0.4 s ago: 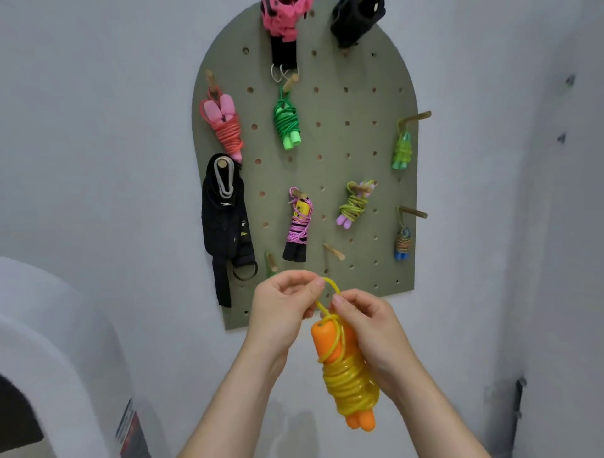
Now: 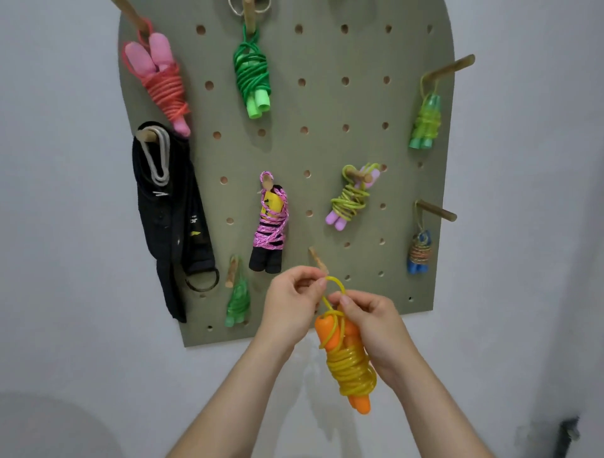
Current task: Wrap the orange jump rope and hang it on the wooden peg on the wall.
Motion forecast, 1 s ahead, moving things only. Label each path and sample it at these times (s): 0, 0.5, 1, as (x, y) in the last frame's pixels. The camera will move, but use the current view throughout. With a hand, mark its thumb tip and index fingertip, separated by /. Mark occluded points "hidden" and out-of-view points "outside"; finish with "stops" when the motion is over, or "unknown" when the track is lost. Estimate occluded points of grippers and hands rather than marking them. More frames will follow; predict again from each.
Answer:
orange jump rope with yellow cord: (347, 357) (331, 310) (322, 296)
left hand: (322, 282)/(327, 279) (310, 262)/(315, 258) (311, 270)/(311, 250)
right hand: (338, 299)/(328, 300) (325, 273)/(328, 273) (319, 259)/(329, 266)

